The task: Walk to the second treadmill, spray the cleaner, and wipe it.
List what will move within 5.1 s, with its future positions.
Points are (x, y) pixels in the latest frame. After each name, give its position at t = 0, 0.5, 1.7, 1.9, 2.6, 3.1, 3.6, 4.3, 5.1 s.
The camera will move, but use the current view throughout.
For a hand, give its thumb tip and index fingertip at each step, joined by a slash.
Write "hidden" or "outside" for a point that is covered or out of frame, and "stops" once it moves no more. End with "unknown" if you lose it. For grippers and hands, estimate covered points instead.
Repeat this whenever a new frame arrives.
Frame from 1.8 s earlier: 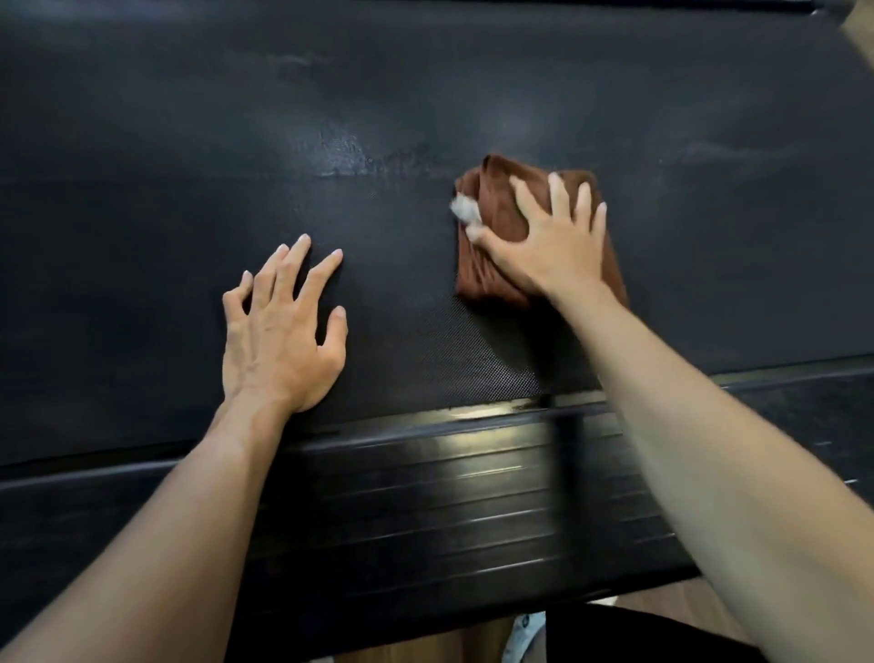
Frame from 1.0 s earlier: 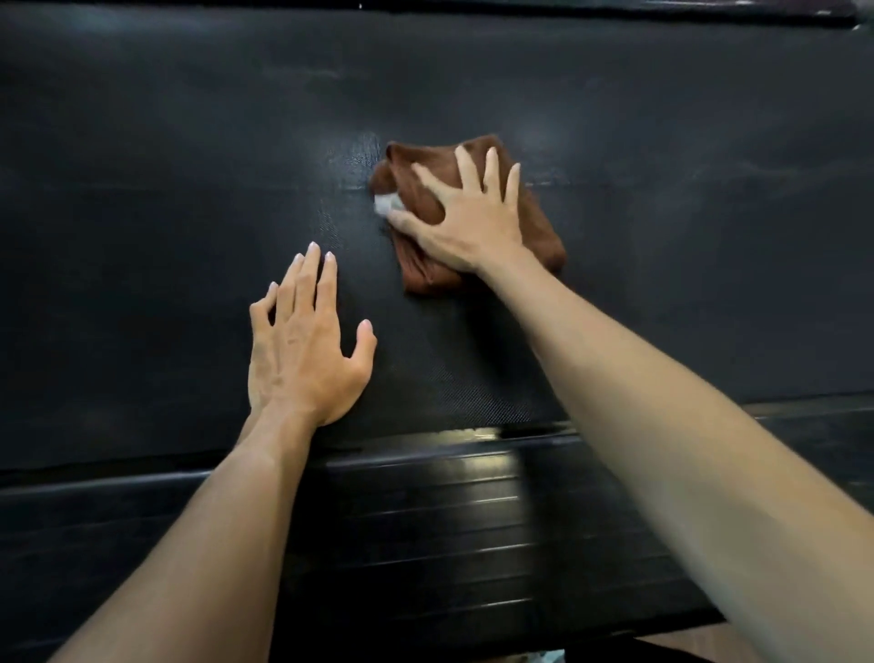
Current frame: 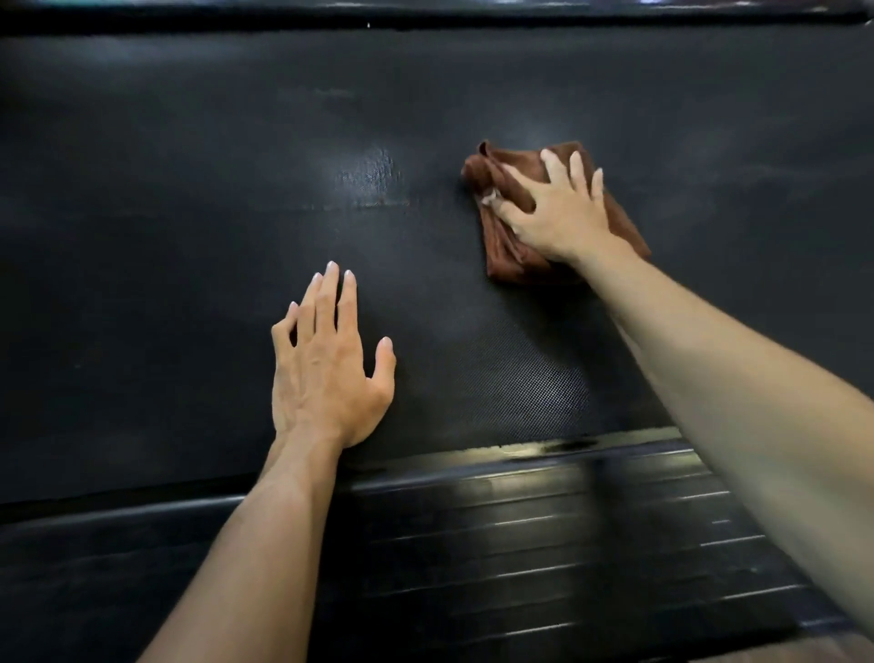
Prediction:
folded brown cloth with white tag: (549, 213) (552, 242) (552, 187) (505, 130) (483, 153) (495, 143) (410, 183) (420, 155) (431, 101)
left hand: (382, 339)/(341, 276) (383, 339)/(340, 276) (381, 339)/(340, 277) (380, 339)/(341, 278) (383, 337)/(341, 276) (307, 286)/(238, 228) (311, 284)/(240, 231) stops
right hand: (493, 197)/(507, 164) (501, 245)/(496, 211) (506, 203)/(533, 162) (457, 146)/(481, 111) (438, 176)/(455, 134) (444, 161)/(476, 127) (380, 209)/(381, 167) (392, 179)/(393, 142) (389, 108)/(405, 87)

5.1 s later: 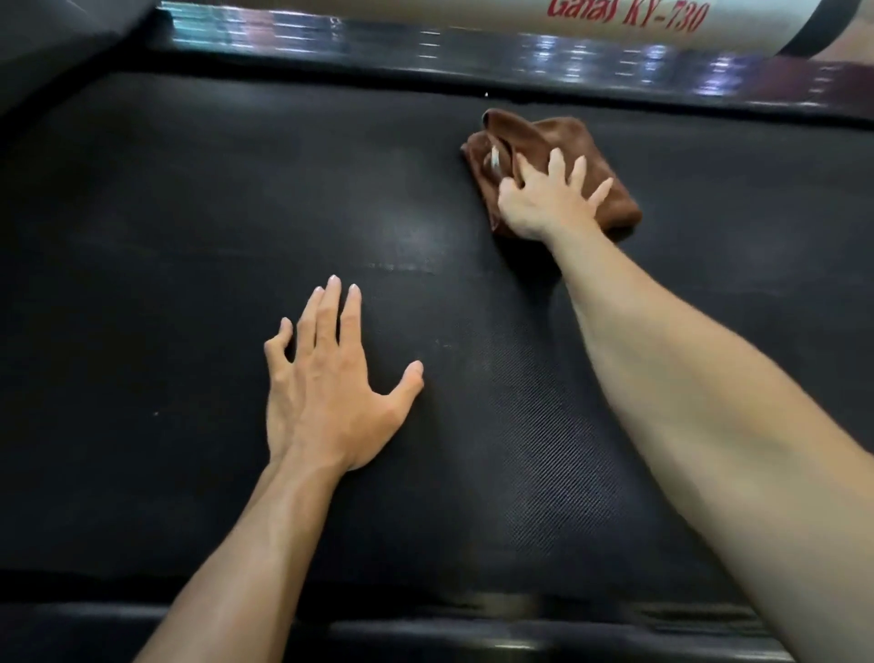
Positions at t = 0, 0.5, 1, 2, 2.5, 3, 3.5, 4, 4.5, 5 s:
folded brown cloth with white tag: (549, 175) (476, 161) (589, 160) (569, 385) (482, 421) (368, 403) (688, 473) (682, 472) (735, 465) (751, 468)
left hand: (416, 359)/(349, 286) (415, 359)/(346, 285) (414, 358)/(346, 287) (377, 383)/(305, 307) (243, 480)/(161, 396) (185, 500)/(131, 410) (572, 484)/(517, 383) (526, 503)/(487, 417) (566, 455)/(549, 374) (561, 452)/(547, 375)
right hand: (507, 178)/(521, 157) (461, 179)/(457, 152) (550, 165)/(565, 149) (537, 430)/(526, 358) (439, 467)/(447, 388) (325, 448)/(329, 373) (640, 473)/(639, 414) (643, 455)/(640, 382) (676, 440)/(700, 372) (666, 467)/(699, 379)

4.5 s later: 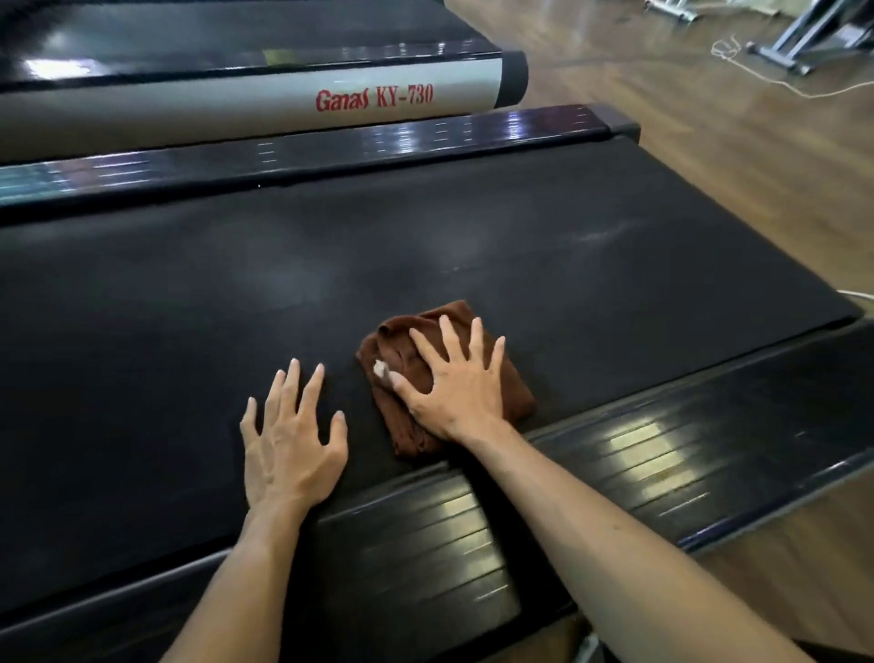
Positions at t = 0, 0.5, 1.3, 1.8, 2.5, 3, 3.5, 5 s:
folded brown cloth with white tag: (444, 377) (455, 375) (496, 369) (489, 368) (493, 329) (481, 310) (486, 294) (434, 320)
right hand: (392, 373)/(416, 329) (399, 393)/(418, 334) (444, 368)/(487, 317) (431, 373)/(446, 320) (440, 326)/(467, 292) (434, 304)/(457, 276) (449, 278)/(473, 261) (395, 331)/(390, 296)

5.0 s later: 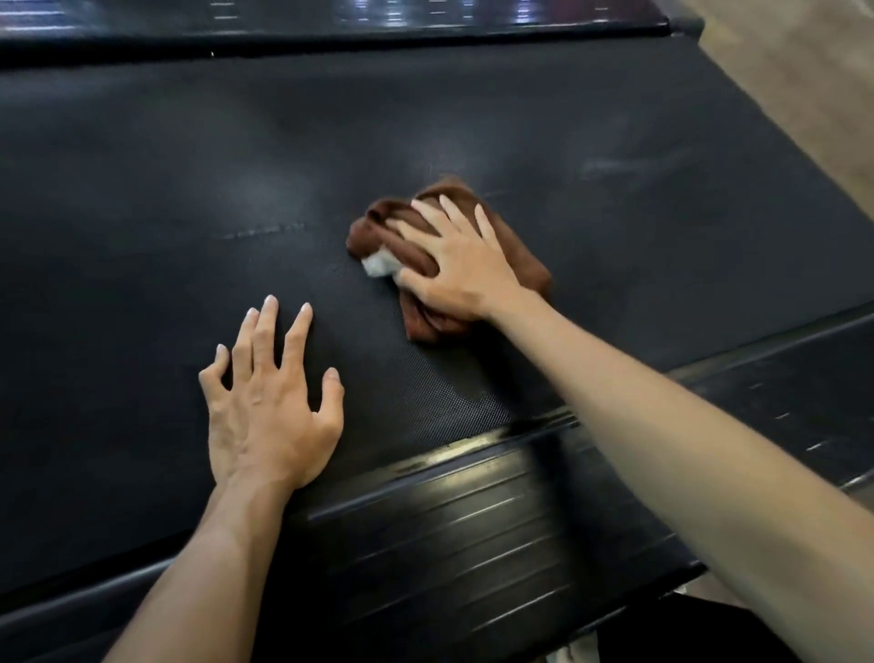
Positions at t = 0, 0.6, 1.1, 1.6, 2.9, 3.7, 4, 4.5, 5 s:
folded brown cloth with white tag: (448, 260) (456, 289) (468, 270) (365, 303) (588, 181) (722, 263) (680, 224) (668, 297) (648, 306)
left hand: (325, 369)/(298, 309) (329, 367)/(299, 305) (331, 365)/(299, 302) (149, 439)/(99, 377) (508, 214)/(469, 179) (553, 309)/(522, 271) (561, 315)/(535, 268) (537, 315)/(502, 266) (530, 316)/(504, 267)
right hand: (399, 271)/(392, 224) (404, 297)/(405, 243) (414, 271)/(423, 223) (299, 308)/(309, 256) (554, 175)/(548, 143) (681, 256)/(678, 213) (638, 215)/(641, 178) (639, 304)/(610, 256) (616, 309)/(592, 261)

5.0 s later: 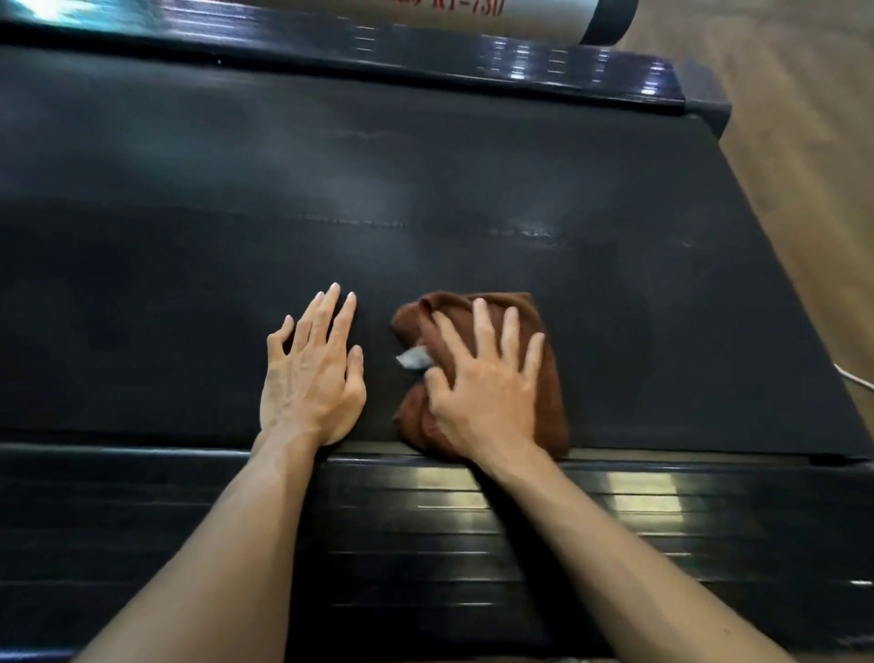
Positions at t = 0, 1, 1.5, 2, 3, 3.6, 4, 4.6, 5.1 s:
folded brown cloth with white tag: (481, 375) (483, 344) (557, 326) (587, 327) (620, 272) (592, 267) (639, 281) (625, 267) (611, 303)
left hand: (352, 348)/(344, 294) (357, 347)/(339, 293) (462, 340)/(448, 290) (461, 341)/(447, 290) (462, 341)/(447, 291) (463, 342)/(448, 290) (465, 340)/(448, 291) (468, 341)/(438, 289) (469, 341)/(439, 290)
right hand: (433, 366)/(445, 314) (434, 346)/(442, 295) (508, 324)/(522, 276) (536, 325)/(550, 277) (573, 263)/(593, 234) (535, 250)/(558, 225) (596, 256)/(614, 236) (583, 245)/(594, 228) (559, 292)/(563, 262)

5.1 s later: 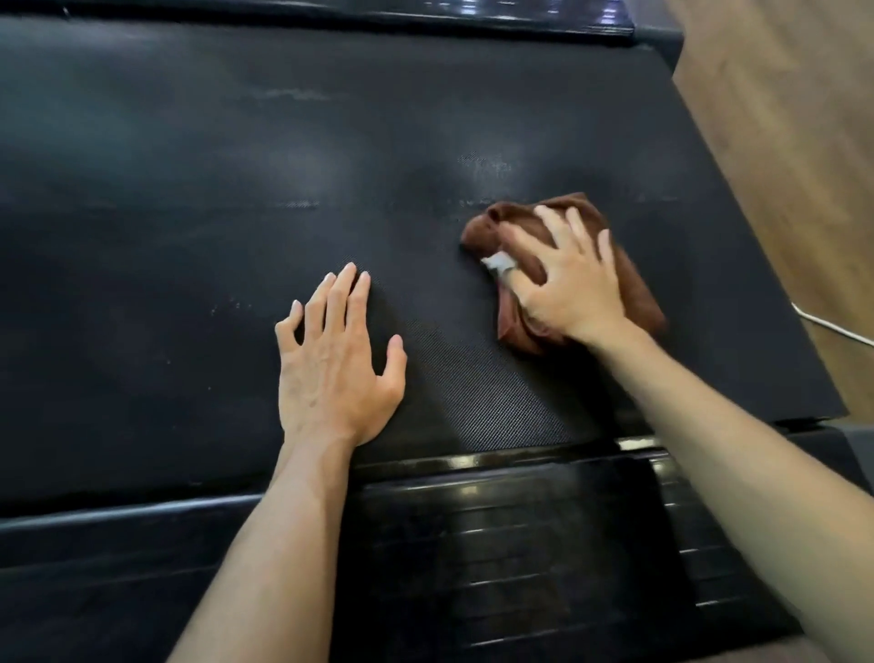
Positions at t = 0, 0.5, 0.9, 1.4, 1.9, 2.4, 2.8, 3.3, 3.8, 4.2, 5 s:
folded brown cloth with white tag: (560, 273) (484, 270) (372, 275) (305, 294) (594, 350) (644, 363) (605, 311) (662, 250) (711, 259) (721, 343) (765, 334)
left hand: (395, 338)/(358, 279) (394, 336)/(357, 274) (176, 353)/(126, 305) (57, 404)/(30, 359) (311, 356)/(286, 306) (448, 346)/(435, 287) (444, 345)/(434, 287) (446, 347)/(436, 286) (445, 346)/(434, 289) (451, 345)/(436, 286) (444, 344)/(433, 287)
right hand: (501, 267)/(504, 230) (427, 263)/(433, 219) (299, 280)/(312, 232) (219, 304)/(240, 251) (525, 331)/(553, 284) (586, 353)/(603, 293) (546, 309)/(563, 253) (603, 236)/(629, 201) (663, 231)/(711, 214) (660, 317)/(711, 282) (747, 290)/(800, 291)

